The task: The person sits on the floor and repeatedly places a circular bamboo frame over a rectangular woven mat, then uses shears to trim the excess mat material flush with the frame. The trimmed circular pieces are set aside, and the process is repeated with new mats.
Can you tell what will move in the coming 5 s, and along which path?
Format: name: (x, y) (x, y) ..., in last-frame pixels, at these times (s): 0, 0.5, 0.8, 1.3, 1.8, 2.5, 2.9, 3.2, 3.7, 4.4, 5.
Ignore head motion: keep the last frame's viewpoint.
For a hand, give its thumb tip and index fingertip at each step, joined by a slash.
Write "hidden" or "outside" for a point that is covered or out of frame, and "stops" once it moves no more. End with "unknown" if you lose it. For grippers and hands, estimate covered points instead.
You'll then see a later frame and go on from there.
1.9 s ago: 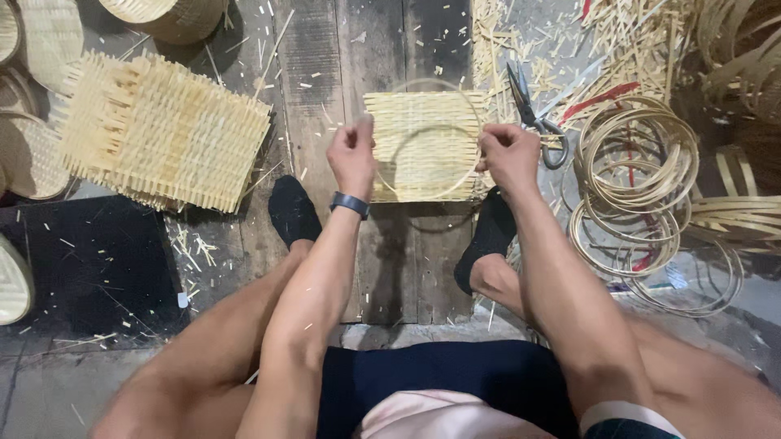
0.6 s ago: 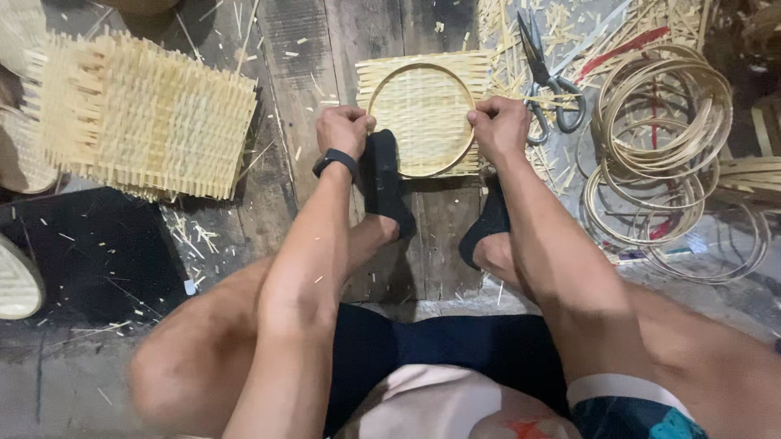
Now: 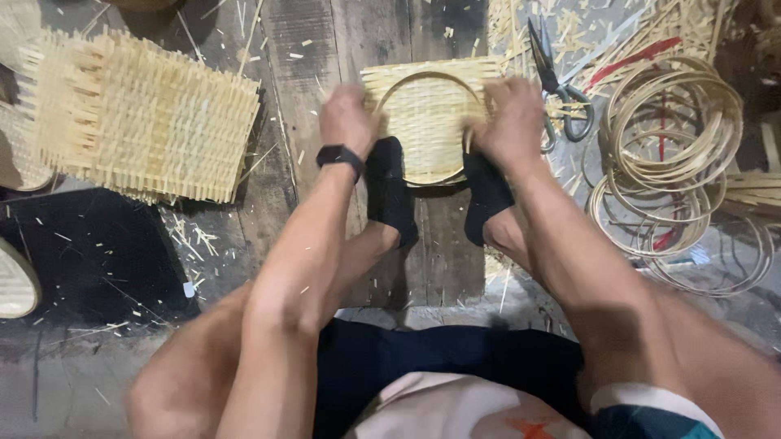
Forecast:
circular bamboo hoop: (430, 128) (434, 119) (429, 126) (423, 131) (421, 135) (430, 142) (442, 123) (458, 155) (444, 160) (448, 137) (448, 137)
woven bamboo mat: (431, 123) (438, 114) (429, 129) (423, 133) (419, 139) (433, 138) (442, 125) (461, 147) hidden hidden hidden
round wooden mold: hidden hidden hidden hidden hidden hidden hidden (457, 151) (443, 157) (443, 149) (442, 130)
large metal shears: (553, 89) (553, 89) (553, 89) (553, 89) (553, 89) (553, 89) (553, 89) (553, 89) (553, 89) (534, 103) (525, 163)
left hand: (377, 112)/(364, 101) (419, 72)/(417, 72) (416, 77)/(417, 77) (413, 78)/(409, 66) (370, 117)/(375, 133) (377, 137)/(378, 134) (407, 126)/(398, 102) (430, 195)/(438, 187) (351, 155)/(352, 142) (443, 188)/(447, 129) (470, 144)/(420, 102)
right hand: (464, 127)/(487, 93) (406, 187)/(404, 140) (432, 84)/(435, 71) (437, 44)/(421, 55) (386, 84)/(403, 80) (409, 191)/(400, 150) (614, 134)/(610, 122) (564, 173)/(567, 150) (422, 184)/(409, 139) (534, 140)/(554, 119) (516, 183)/(543, 163)

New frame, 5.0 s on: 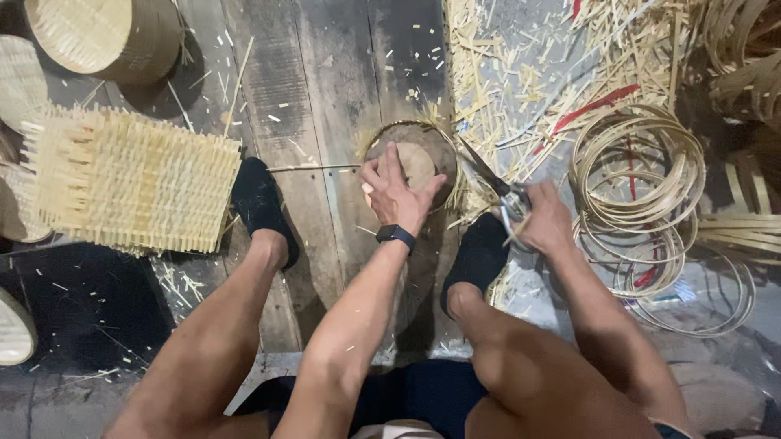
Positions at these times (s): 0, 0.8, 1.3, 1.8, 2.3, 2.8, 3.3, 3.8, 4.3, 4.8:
large metal shears: (504, 191) (481, 151) (480, 161) (519, 183) (512, 174) (518, 179) (476, 164) (470, 154) (468, 157) (478, 161)
left hand: (442, 179)/(389, 143) (435, 199)/(412, 142) (433, 203)/(416, 144) (433, 205)/(419, 146) (433, 205)/(419, 148) (439, 193)/(394, 147) (439, 191)/(395, 146) (432, 201)/(407, 147) (430, 198)/(405, 146) (422, 210)/(416, 150)
right hand: (495, 212)/(524, 190) (492, 174)/(514, 146) (492, 182)/(514, 169) (497, 203)/(518, 204) (544, 157)/(548, 162) (523, 214)/(533, 199) (480, 182)/(509, 166) (479, 177)/(509, 157) (484, 170)/(504, 157) (500, 170)/(516, 177)

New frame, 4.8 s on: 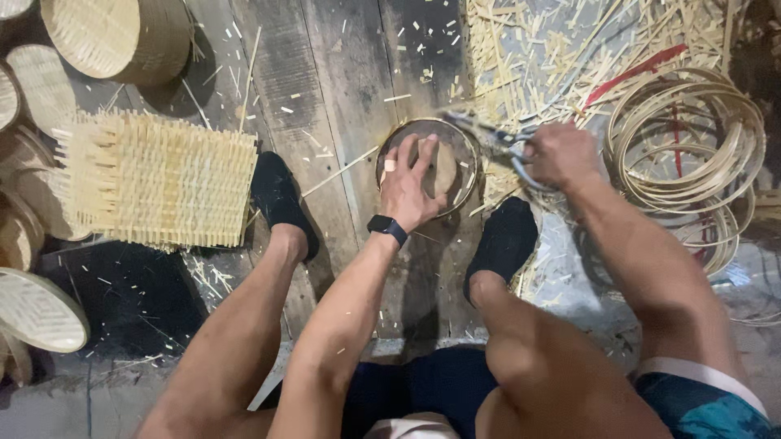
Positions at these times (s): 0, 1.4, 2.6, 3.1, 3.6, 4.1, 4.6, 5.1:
circular bamboo hoop: (428, 167) (417, 172) (420, 170) (426, 174) (431, 181) (435, 185) (433, 184) (432, 179)
round wooden mold: (430, 167) (420, 173) (421, 172) (426, 175) (433, 187) (433, 187) (434, 188) (430, 179)
large metal shears: (503, 144) (495, 135) (504, 125) (496, 133) (539, 122) stops
left hand: (441, 200)/(433, 136) (435, 210)/(428, 144) (436, 207)/(437, 149) (417, 220)/(452, 172) (420, 143)/(409, 123) (427, 138)/(420, 131) (388, 187)/(385, 190) (386, 192)/(390, 196)
right hand: (527, 153)/(545, 160) (502, 154)/(541, 133) (511, 149)/(538, 149) (515, 150)/(532, 145) (503, 159)/(518, 140) (471, 161)/(480, 161) (477, 181)/(481, 179) (481, 182)/(480, 179)

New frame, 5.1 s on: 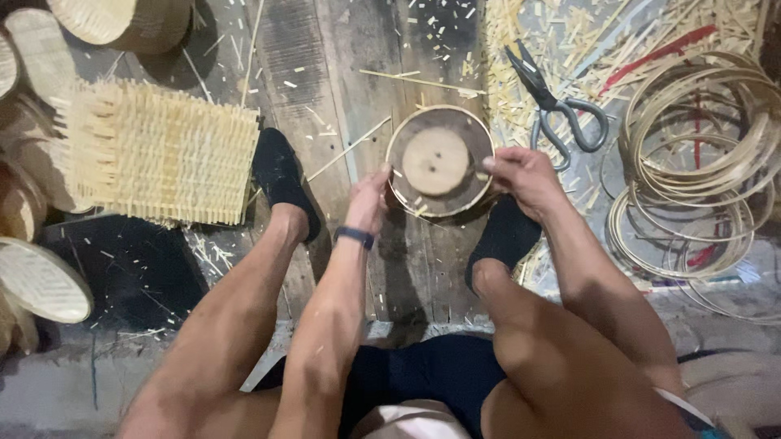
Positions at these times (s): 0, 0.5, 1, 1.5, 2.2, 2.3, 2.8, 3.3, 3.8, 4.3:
circular bamboo hoop: (441, 161) (440, 146) (464, 133) (401, 141) hidden hidden hidden hidden hidden hidden
woven bamboo mat: hidden hidden (462, 128) (401, 141) hidden hidden hidden hidden hidden hidden
round wooden mold: (438, 161) (440, 148) (472, 146) (514, 152) (497, 169) (479, 156) (432, 133) (433, 130) hidden hidden
woven bamboo mat: (183, 157) (183, 157) (183, 157) (183, 157) (183, 157) (183, 157) (175, 143) (168, 141) (410, 144) (425, 125)
left hand: (392, 174)/(396, 178) (419, 190)/(422, 195) (449, 144)/(443, 122) (348, 117)/(358, 126) (440, 141)/(437, 162) (436, 141)/(439, 154) (200, 164)/(154, 179) (160, 180)/(164, 189) (363, 131)/(357, 135) (382, 139)/(371, 123)
right hand: (491, 165)/(491, 162) (476, 174)/(478, 180) (455, 171)/(486, 141) (530, 180)/(516, 155) (527, 182)/(497, 151) (510, 165)/(479, 145) (463, 176)/(461, 185) (464, 173)/(463, 184) (493, 142)/(486, 129) (479, 116)/(493, 98)

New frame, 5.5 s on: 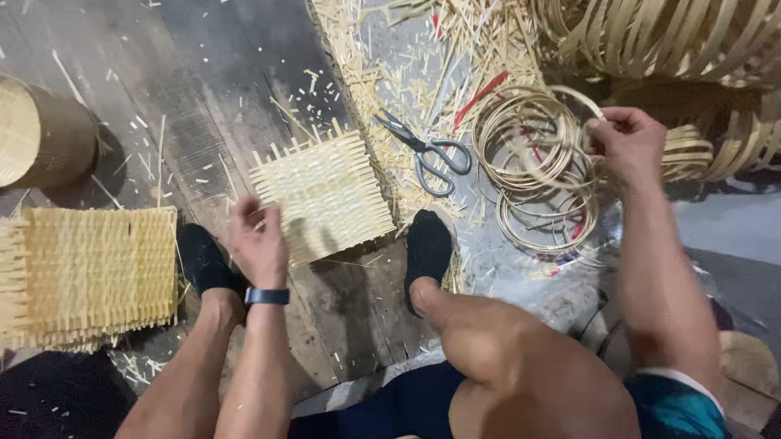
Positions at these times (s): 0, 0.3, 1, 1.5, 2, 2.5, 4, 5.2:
woven bamboo mat: (323, 198) (323, 198) (323, 198) (323, 198) (323, 198) (323, 198) (334, 179) (341, 203)
circular bamboo hoop: (561, 137) (427, 144) (351, 212) (322, 181) (336, 193) (336, 189) (338, 188) (337, 200)
left hand: (275, 209)/(260, 203) (316, 165)/(352, 158) (272, 193)/(281, 216) (243, 196)/(260, 205) (288, 212)/(282, 208) (290, 208)/(284, 206) (301, 154)/(301, 153) (306, 165)/(291, 154)
right hand: (591, 124)/(597, 118) (455, 230)/(444, 225) (355, 147)/(388, 169) (365, 156)/(367, 158) (368, 172)/(370, 162) (368, 169)/(371, 163) (337, 249)/(318, 211) (303, 135)/(299, 142)

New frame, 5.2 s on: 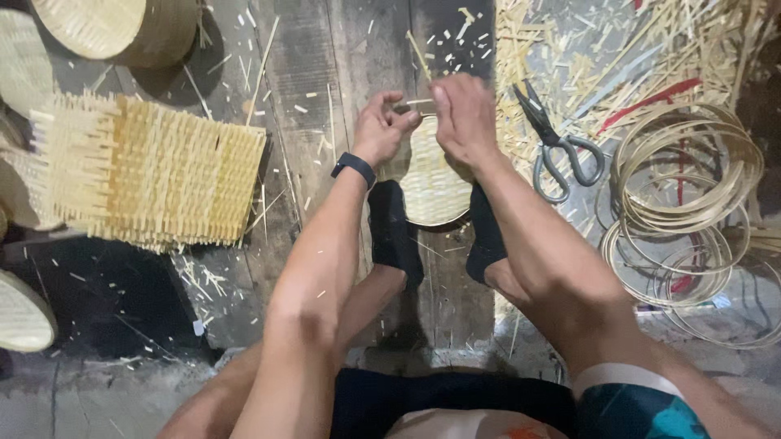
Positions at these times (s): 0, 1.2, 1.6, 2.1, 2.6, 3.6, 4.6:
round wooden mold: hidden hidden (450, 196) (465, 175) (483, 189) (471, 180) (458, 185)
large metal shears: (552, 141) (552, 141) (552, 141) (552, 141) (552, 141) (531, 172) (505, 160)
woven bamboo mat: (434, 171) (470, 154) (456, 177) stops
circular bamboo hoop: (433, 167) (468, 178) (456, 204) (478, 188) stops
left hand: (416, 116)/(401, 95) (432, 193)/(446, 167) (388, 234)/(385, 212) (351, 187)/(337, 172) (418, 181)/(405, 164) (479, 214)/(479, 151) (469, 220)/(481, 158)
right hand: (438, 88)/(425, 91) (676, 203)/(687, 186) (436, 236)/(430, 180) (435, 209)/(429, 157) (450, 226)/(453, 172) (539, 194)/(571, 172) (536, 180)/(548, 174)

